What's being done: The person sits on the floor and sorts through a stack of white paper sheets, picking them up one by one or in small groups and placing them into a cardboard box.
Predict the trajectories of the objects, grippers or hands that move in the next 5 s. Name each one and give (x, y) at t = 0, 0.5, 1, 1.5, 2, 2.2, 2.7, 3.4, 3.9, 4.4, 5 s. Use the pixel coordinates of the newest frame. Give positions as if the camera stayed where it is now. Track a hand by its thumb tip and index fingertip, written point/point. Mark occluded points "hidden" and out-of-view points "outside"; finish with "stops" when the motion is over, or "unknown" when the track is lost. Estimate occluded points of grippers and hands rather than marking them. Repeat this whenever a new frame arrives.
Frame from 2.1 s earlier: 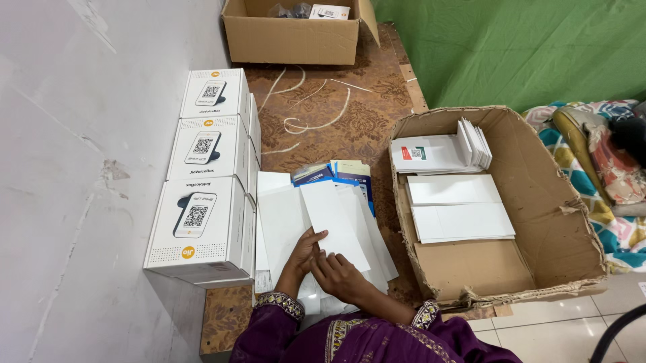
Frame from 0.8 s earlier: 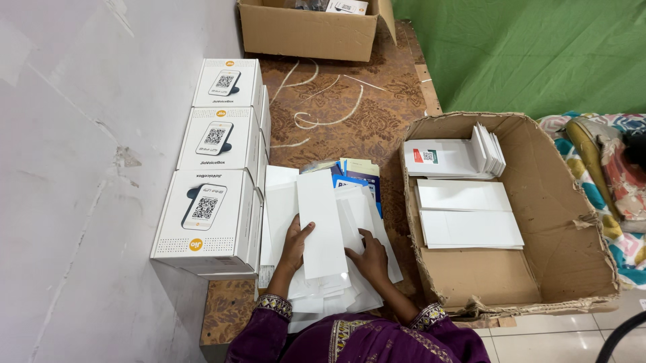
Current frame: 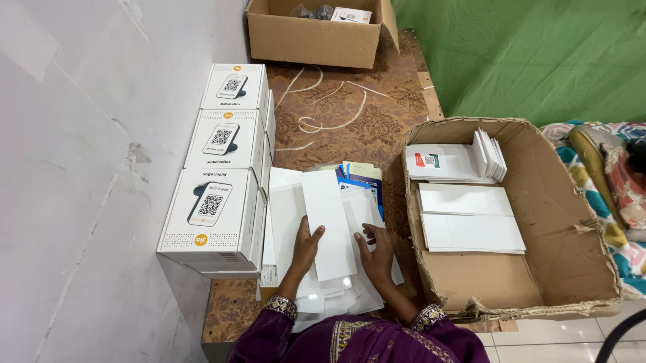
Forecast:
stack of white paper sheets: (328, 225) (347, 226) (348, 227) (350, 227) (355, 227) (352, 228) (352, 232) (349, 230) stops
white paper sheet: (290, 227) (290, 227) (309, 230) (319, 218) (354, 232) (351, 235) hidden hidden hidden hidden hidden
white paper sheet: hidden hidden hidden hidden hidden hidden (303, 236) (300, 235) (299, 233) (308, 232) (346, 228)
left hand: (323, 226)/(320, 213) (323, 226)/(310, 207) (327, 231)/(310, 209) (328, 230)/(322, 207) (353, 235)/(349, 213) (346, 251)/(339, 221) (354, 256)/(342, 228) (319, 240)/(286, 217) (314, 241)/(290, 216) (296, 242)/(288, 216) (342, 240)/(342, 216)

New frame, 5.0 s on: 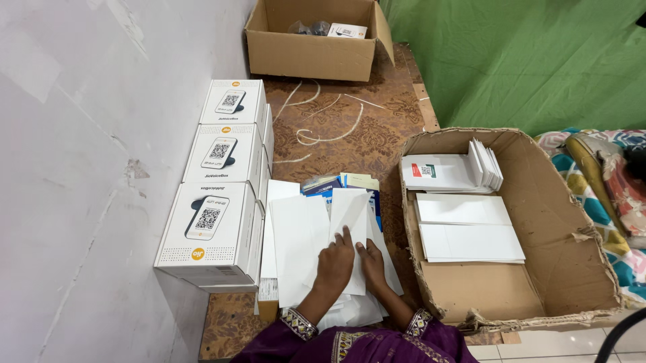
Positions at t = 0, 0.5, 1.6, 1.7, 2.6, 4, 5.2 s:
white paper sheet: (345, 240) (353, 248) (341, 255) (331, 250) hidden hidden hidden
white paper sheet: hidden hidden (291, 244) (291, 244) (299, 246) (342, 243) hidden
left hand: (341, 252)/(341, 227) (343, 251)/(323, 230) (329, 245)/(323, 246) (318, 237)/(315, 241) (324, 244)/(300, 222) (351, 249)/(347, 233) (345, 265)/(331, 240)

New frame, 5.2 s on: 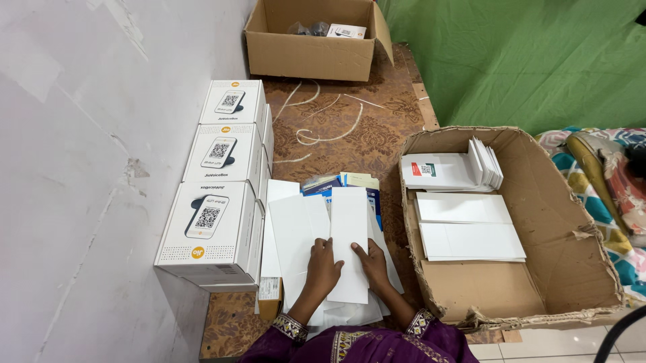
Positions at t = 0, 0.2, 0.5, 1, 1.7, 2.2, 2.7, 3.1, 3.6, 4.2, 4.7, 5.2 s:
stack of white paper sheets: (349, 244) (348, 244) (347, 246) (347, 245) (348, 245) (348, 244) (350, 245) (348, 246) (345, 245) (360, 230) (364, 224) (409, 217)
white paper sheet: (296, 247) (296, 247) (296, 247) (300, 248) (306, 247) (309, 246) (341, 247) (343, 249) hidden hidden hidden hidden
left hand: (342, 263)/(328, 238) (337, 256)/(326, 238) (314, 248)/(286, 231) (318, 252)/(299, 235) (295, 244)/(290, 219) (305, 251)/(296, 213) (350, 251)/(339, 234) (340, 257)/(325, 232) (339, 252)/(321, 226) (350, 234)/(338, 213) (351, 242)/(343, 224) (381, 259)/(377, 233)
right hand: (353, 244)/(353, 243) (347, 249)/(352, 245) (347, 250)/(352, 245) (348, 249)/(352, 245) (347, 249)/(352, 244) (347, 249)/(352, 244) (362, 243)/(353, 245) (349, 250)/(352, 245) (352, 249)/(354, 238) (366, 236)/(366, 221) (362, 243)/(366, 230) (410, 239)/(415, 221)

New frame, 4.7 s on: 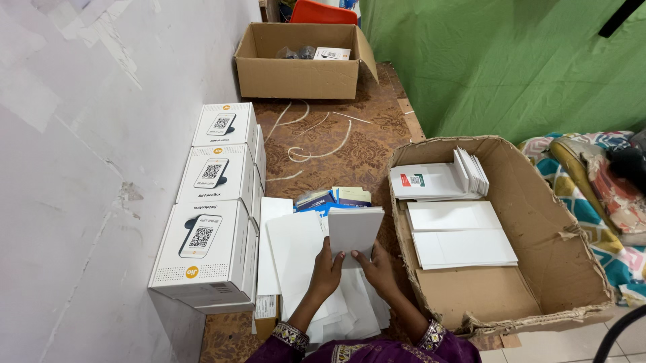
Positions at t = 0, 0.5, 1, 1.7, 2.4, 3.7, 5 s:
stack of white paper sheets: (354, 233) (395, 223) (469, 217) (453, 216) (449, 212) stops
bunch of white paper sheets: hidden hidden hidden hidden hidden (294, 263) (316, 245)
left hand: (343, 251)/(334, 234) (372, 266)/(367, 240) (426, 209)/(420, 198) (418, 209)/(415, 209) (428, 213)/(414, 203) (320, 254)/(307, 236) (329, 258)/(308, 231)
right hand: (353, 252)/(357, 238) (399, 244)/(403, 227) (518, 218)/(524, 209) (492, 216)/(497, 203) (462, 226)/(479, 205) (340, 258)/(339, 247) (323, 258)/(335, 252)

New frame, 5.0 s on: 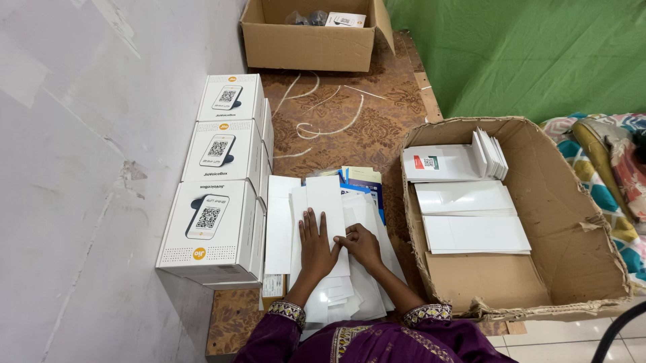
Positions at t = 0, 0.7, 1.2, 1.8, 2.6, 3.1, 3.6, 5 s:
bunch of white paper sheets: (327, 226) (343, 228) (349, 231) (357, 233) stops
white paper sheet: hidden (309, 231) (309, 231) (314, 234) (313, 238) (308, 246) (321, 232) hidden
left hand: (340, 239)/(320, 212) (334, 245)/(317, 223) (337, 244)/(323, 224) (347, 257)/(314, 225) (332, 251)/(307, 222) (328, 258)/(298, 226) (342, 252)/(303, 218) (331, 245)/(320, 226)
right hand: (334, 239)/(346, 234) (357, 229)/(357, 229) (350, 240)/(350, 233) (358, 241)/(358, 229) (358, 242)/(360, 229) (357, 243)/(362, 229) (356, 242)/(361, 229) (353, 246)/(358, 231)

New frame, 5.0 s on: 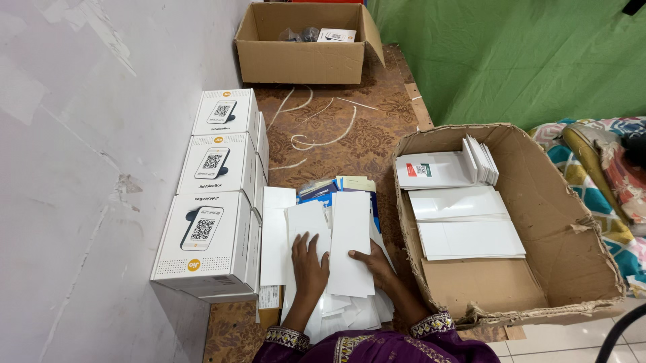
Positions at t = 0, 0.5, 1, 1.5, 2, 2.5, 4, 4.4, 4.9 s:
white paper sheet: (308, 252) (312, 254) (309, 269) (303, 268) (347, 253) hidden hidden hidden hidden
white paper sheet: hidden hidden hidden hidden (304, 255) (304, 255) (306, 263) (305, 262) (319, 243)
left hand: (328, 253)/(315, 234) (326, 258)/(296, 234) (314, 257)/(288, 238) (305, 266)/(287, 247) (339, 255)/(326, 230) (340, 255)/(328, 235) (303, 251)/(277, 232) (292, 246)/(283, 231) (301, 226)/(294, 211)
right hand: (349, 253)/(355, 239) (356, 258)/(356, 237) (356, 257)/(357, 237) (355, 257)/(356, 238) (360, 240)/(357, 240) (354, 245)/(355, 238) (355, 246)/(357, 237) (354, 246)/(357, 238) (359, 243)/(360, 239)

